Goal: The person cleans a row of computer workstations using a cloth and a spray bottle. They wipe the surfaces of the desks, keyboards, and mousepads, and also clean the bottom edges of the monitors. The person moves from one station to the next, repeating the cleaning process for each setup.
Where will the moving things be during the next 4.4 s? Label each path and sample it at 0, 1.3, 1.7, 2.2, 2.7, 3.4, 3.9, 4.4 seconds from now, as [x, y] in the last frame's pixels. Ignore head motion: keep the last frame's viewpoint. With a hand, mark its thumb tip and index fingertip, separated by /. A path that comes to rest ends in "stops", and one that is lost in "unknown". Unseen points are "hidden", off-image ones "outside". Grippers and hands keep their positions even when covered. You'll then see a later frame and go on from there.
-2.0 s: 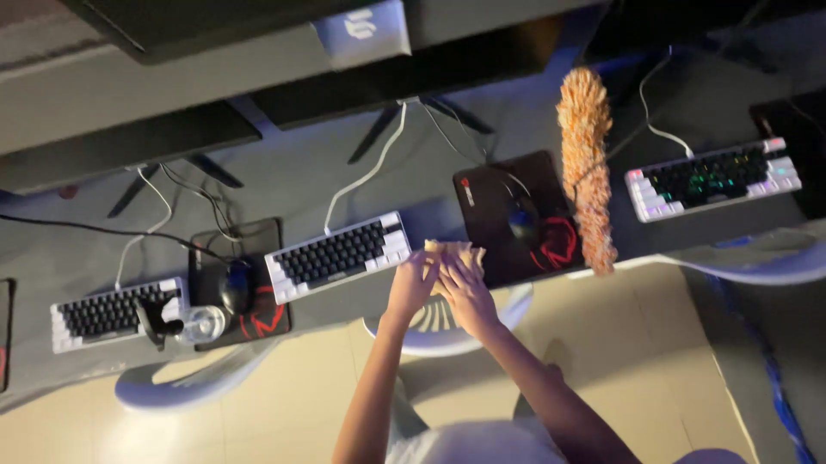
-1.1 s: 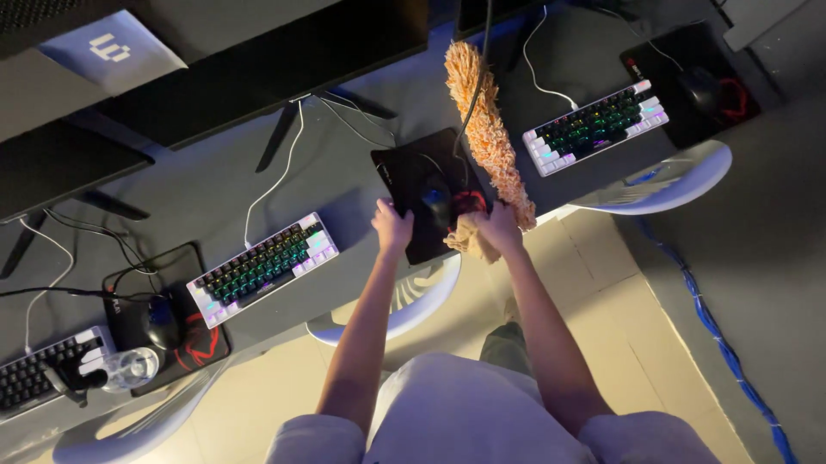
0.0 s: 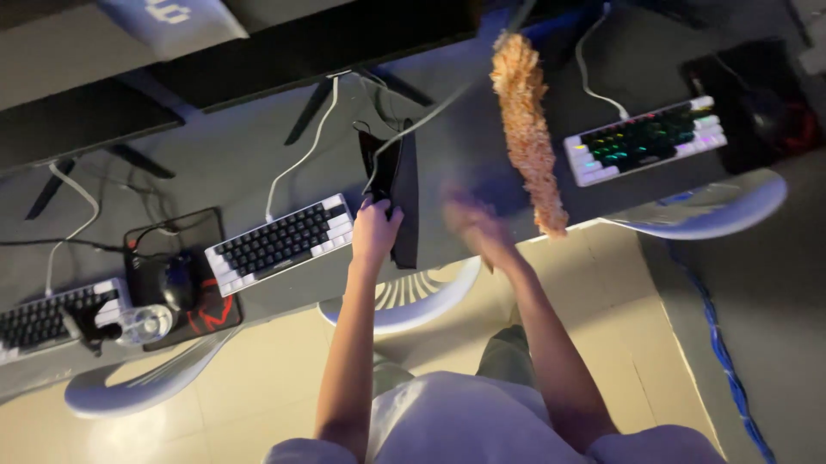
tan cleaning cloth: [472, 226] [419, 126] [442, 161] [485, 210] [540, 231] [513, 246] stops
black mousepad with red logo: [392, 193] [363, 185] [369, 183] [412, 184] [459, 179] [460, 183] [453, 188] [455, 189]
left hand: [398, 207]/[388, 206] [377, 204]/[369, 209] [390, 205]/[382, 207] [413, 206]/[400, 205] [429, 248]/[424, 231] [436, 251]/[435, 246] [436, 259]/[434, 255] [435, 259]/[434, 252]
right hand: [471, 223]/[463, 214] [399, 154]/[390, 121] [413, 179]/[414, 148] [465, 233]/[467, 202] [545, 227]/[545, 224] [509, 219]/[522, 216] [509, 219]/[515, 219] [510, 221]/[517, 223]

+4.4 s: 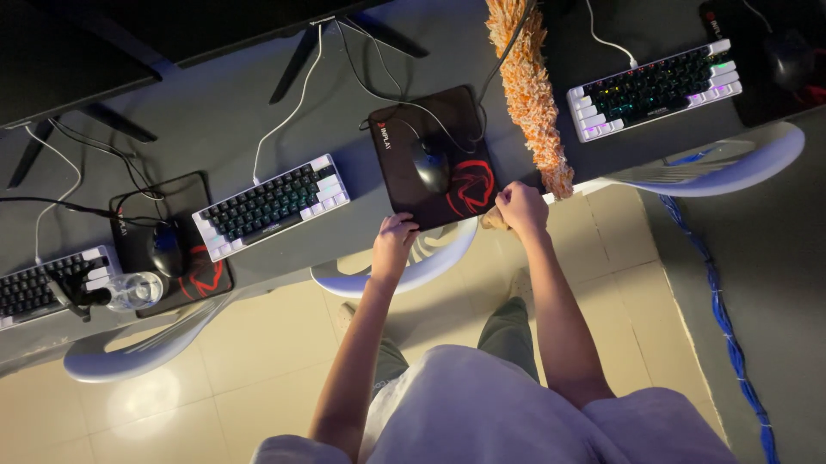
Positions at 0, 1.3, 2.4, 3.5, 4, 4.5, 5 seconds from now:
tan cleaning cloth: [497, 219] [423, 72] [404, 36] [358, 237] [352, 247] [350, 247] [367, 264]
black mousepad with red logo: [434, 159] [377, 180] stops
black and white backlit keyboard: [271, 206] [271, 206] [271, 206] [223, 227] [211, 228] [182, 232] [132, 264]
left hand: [417, 234]/[415, 227] [416, 147]/[411, 125] [380, 120]/[383, 114] [239, 258]/[193, 261] [234, 251]/[189, 254] [236, 249]/[194, 247] [251, 268]/[222, 263]
right hand: [497, 194]/[505, 197] [412, 80]/[419, 70] [388, 51]/[383, 21] [339, 214]/[337, 192] [343, 223]/[346, 203] [344, 223]/[347, 203] [349, 240]/[357, 225]

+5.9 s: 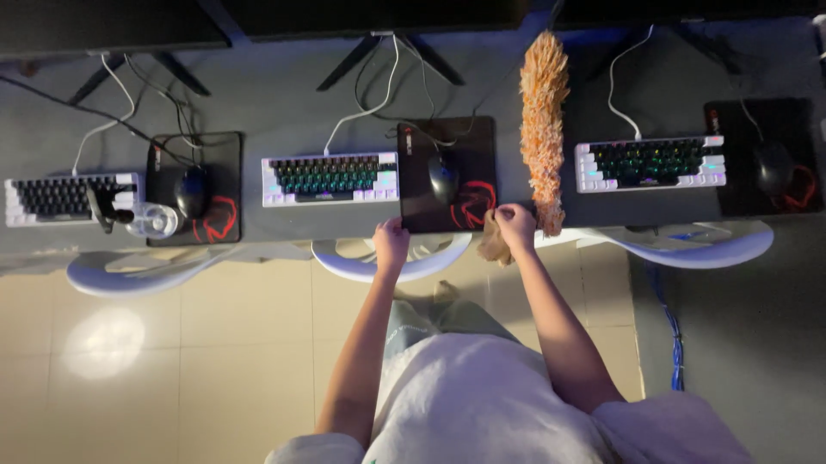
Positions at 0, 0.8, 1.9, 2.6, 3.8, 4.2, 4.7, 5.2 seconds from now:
tan cleaning cloth: [496, 240] [397, 255] [261, 322] [350, 249] [373, 196] [390, 207] [443, 188] [433, 94]
clear spray bottle with black trigger: [142, 219] [142, 219] [273, 283] [420, 294] [415, 152] [246, 119] stops
fluffy orange duster: [543, 131] [543, 131] [543, 131] [543, 131] [543, 131] [543, 131] [396, 64] [344, 70]
black mousepad with red logo: [447, 174] [239, 115] stops
left hand: [403, 229]/[400, 218] [383, 245]/[382, 243] [237, 313]/[245, 299] [321, 234]/[333, 222] [352, 168]/[366, 171] [392, 183]/[401, 190] [418, 162]/[416, 155] [372, 138]/[349, 119]
right hand: [496, 210]/[500, 208] [389, 241]/[390, 232] [284, 252]/[271, 238] [408, 274]/[401, 272] [411, 147]/[426, 115] [404, 161]/[425, 122] [450, 182]/[455, 174] [418, 130]/[425, 124]

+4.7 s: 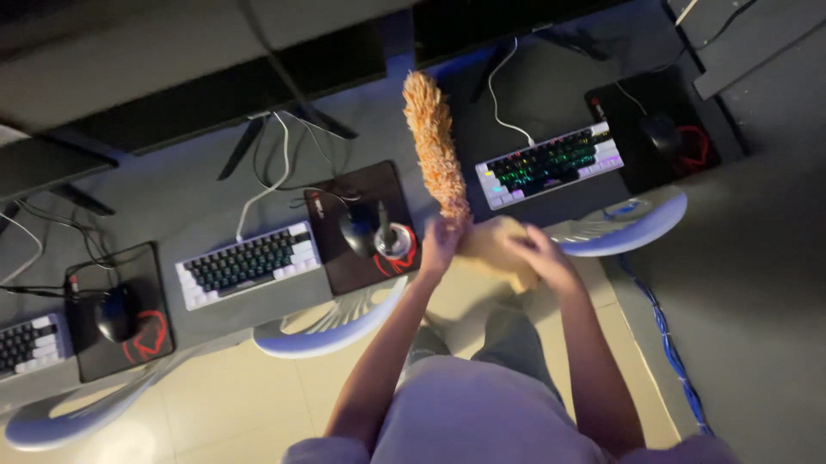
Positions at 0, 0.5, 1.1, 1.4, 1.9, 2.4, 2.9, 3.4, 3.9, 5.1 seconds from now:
tan cleaning cloth: [498, 251] [480, 172] [420, 186] [418, 172] [421, 181] [361, 109] [424, 101] [441, 100] [400, 141] [567, 164]
fluffy orange duster: [436, 152] [404, 177] [371, 195] [374, 196] [381, 204] [347, 180] [348, 196] stops
black and white backlit keyboard: [549, 165] [549, 165] [549, 165] [549, 165] [549, 165] [549, 165] [549, 165] [549, 165] [549, 165] [495, 204]
left hand: [458, 228]/[452, 221] [414, 220]/[385, 206] [395, 246]/[374, 225] [398, 247]/[377, 224] [399, 244]/[377, 224] [381, 210]/[350, 193] [419, 192]/[406, 177] [428, 180]/[417, 167] [419, 179]/[401, 167] [466, 244]/[446, 191]
right hand: [506, 245]/[505, 234] [474, 209]/[478, 201] [387, 219]/[379, 194] [384, 197]/[383, 168] [406, 204]/[397, 181] [343, 130]/[337, 108] [398, 104]/[406, 98] [409, 98]/[416, 94] [398, 161]/[385, 154] [605, 162]/[579, 142]

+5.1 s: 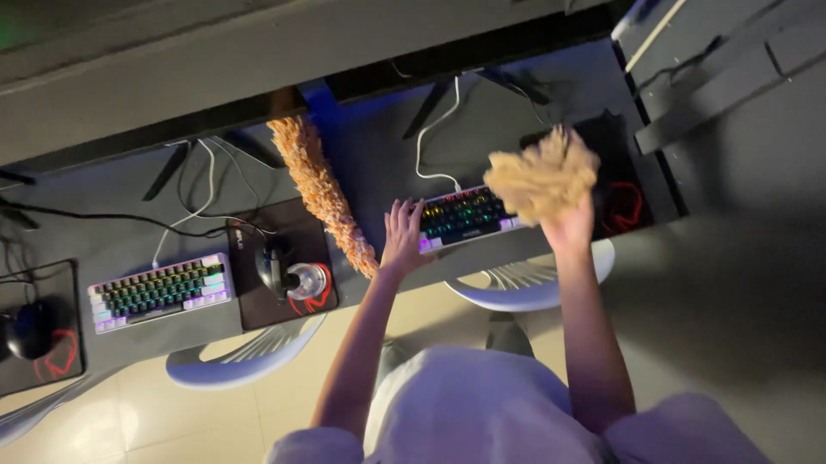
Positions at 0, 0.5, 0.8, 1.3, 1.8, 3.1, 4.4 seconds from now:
tan cleaning cloth: [542, 177] [492, 265] [472, 254] [461, 199] [473, 150] [479, 97] [475, 106]
black and white backlit keyboard: [471, 215] [484, 201] [467, 197] [466, 229] [456, 226] [448, 196] [425, 211]
left hand: [436, 255]/[416, 198] [442, 250]/[420, 197] [433, 262]/[405, 207] [430, 285]/[403, 231] [422, 276]/[399, 228] [452, 227]/[438, 172] [445, 228]/[447, 177]
right hand: [580, 177]/[556, 154] [485, 292]/[483, 275] [452, 257]/[433, 242] [442, 251]/[440, 233] [453, 177]/[446, 157] [454, 96]/[458, 82] [457, 120]/[456, 98]

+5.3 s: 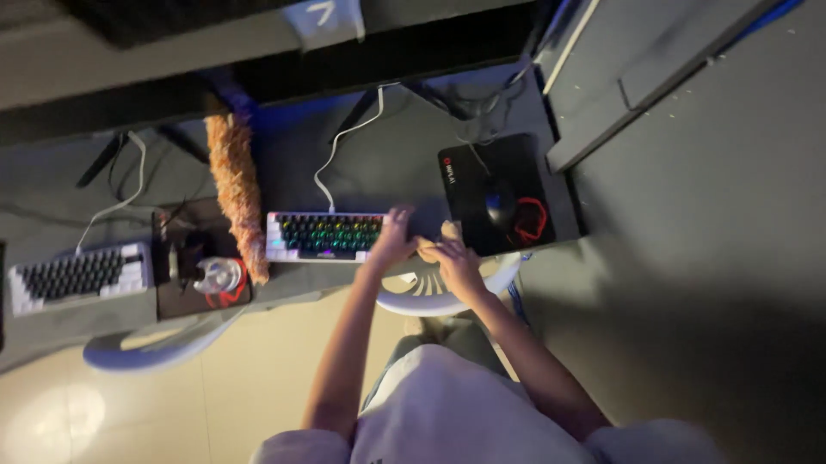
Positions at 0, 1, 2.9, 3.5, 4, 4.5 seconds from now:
tan cleaning cloth: [441, 242] [501, 236] [402, 111] [463, 101] [491, 103] [503, 172]
black and white backlit keyboard: [336, 237] [316, 218] stops
black mousepad with red logo: [497, 195] [454, 185] [402, 178] [424, 181] [431, 191] [426, 188]
left hand: [418, 241]/[410, 206] [485, 194]/[473, 182] [410, 162]/[398, 165] [433, 162]/[419, 164] [449, 174]/[433, 175] [447, 179]/[430, 179]
right hand: [442, 257]/[427, 246] [497, 229]/[498, 215] [407, 110]/[406, 105] [445, 104]/[453, 96] [466, 104]/[486, 81] [478, 183]/[491, 153]

